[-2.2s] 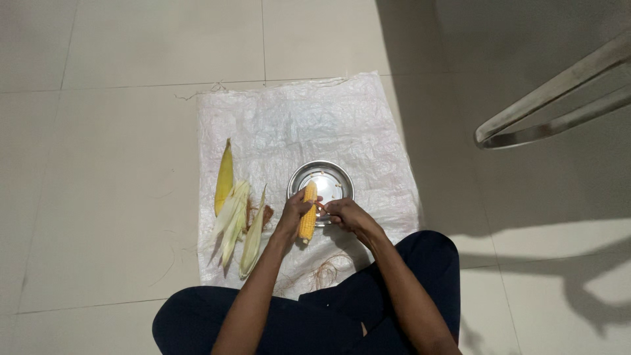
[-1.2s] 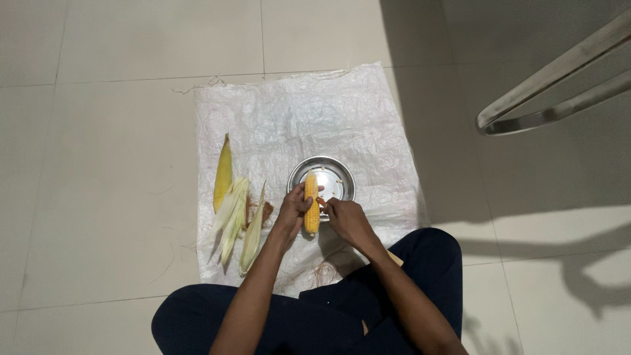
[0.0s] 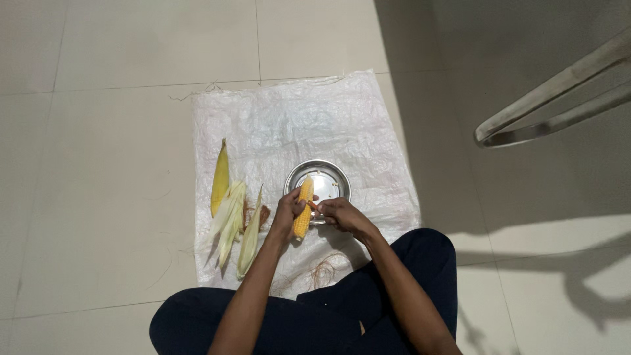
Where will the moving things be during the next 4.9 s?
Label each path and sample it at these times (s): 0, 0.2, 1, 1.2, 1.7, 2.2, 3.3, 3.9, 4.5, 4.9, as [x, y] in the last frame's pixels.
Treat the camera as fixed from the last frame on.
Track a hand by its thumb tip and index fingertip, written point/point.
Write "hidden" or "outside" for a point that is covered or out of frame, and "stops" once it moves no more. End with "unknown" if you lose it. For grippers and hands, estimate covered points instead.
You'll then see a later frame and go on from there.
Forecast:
orange-tipped tool with wooden handle: [314, 207] [316, 207] [319, 205] [317, 205] [323, 202] [327, 198] [319, 207] stops
right hand: [321, 207]/[317, 217] [321, 208]/[318, 217] [325, 208]/[325, 212] [323, 206]/[319, 215] [331, 201]/[325, 209] [331, 199]/[328, 209] [325, 209]/[324, 215] [323, 207]/[324, 212] [324, 209]/[322, 220] [327, 209]/[328, 217]

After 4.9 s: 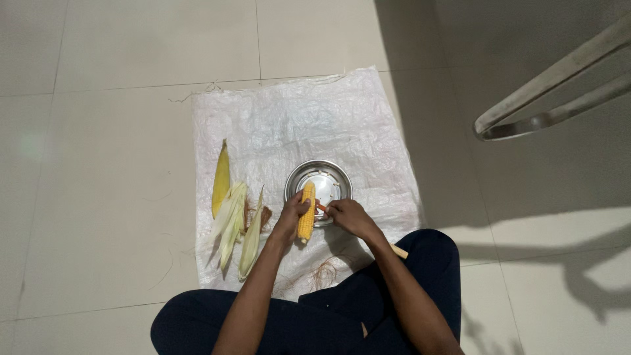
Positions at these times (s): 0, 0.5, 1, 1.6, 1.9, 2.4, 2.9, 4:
husked yellow corn cob: [307, 212] [309, 211] [309, 207] [307, 199] [306, 200] [306, 200] [306, 202] [308, 208]
orange-tipped tool with wooden handle: [322, 208] [325, 192] [336, 188] [331, 195] [323, 200] [319, 201] [318, 203] [318, 207]
left hand: [310, 199]/[315, 191] [310, 207]/[317, 186] [309, 208]/[311, 183] [302, 193]/[307, 183] [303, 195]/[306, 182] [302, 194]/[305, 182] [305, 196]/[309, 183] [306, 204]/[310, 188]
right hand: [327, 209]/[329, 217] [311, 206]/[316, 197] [325, 197]/[326, 192] [328, 194]/[330, 200] [324, 203]/[322, 208] [323, 204]/[327, 204] [320, 205]/[326, 207] [322, 212]/[327, 215]

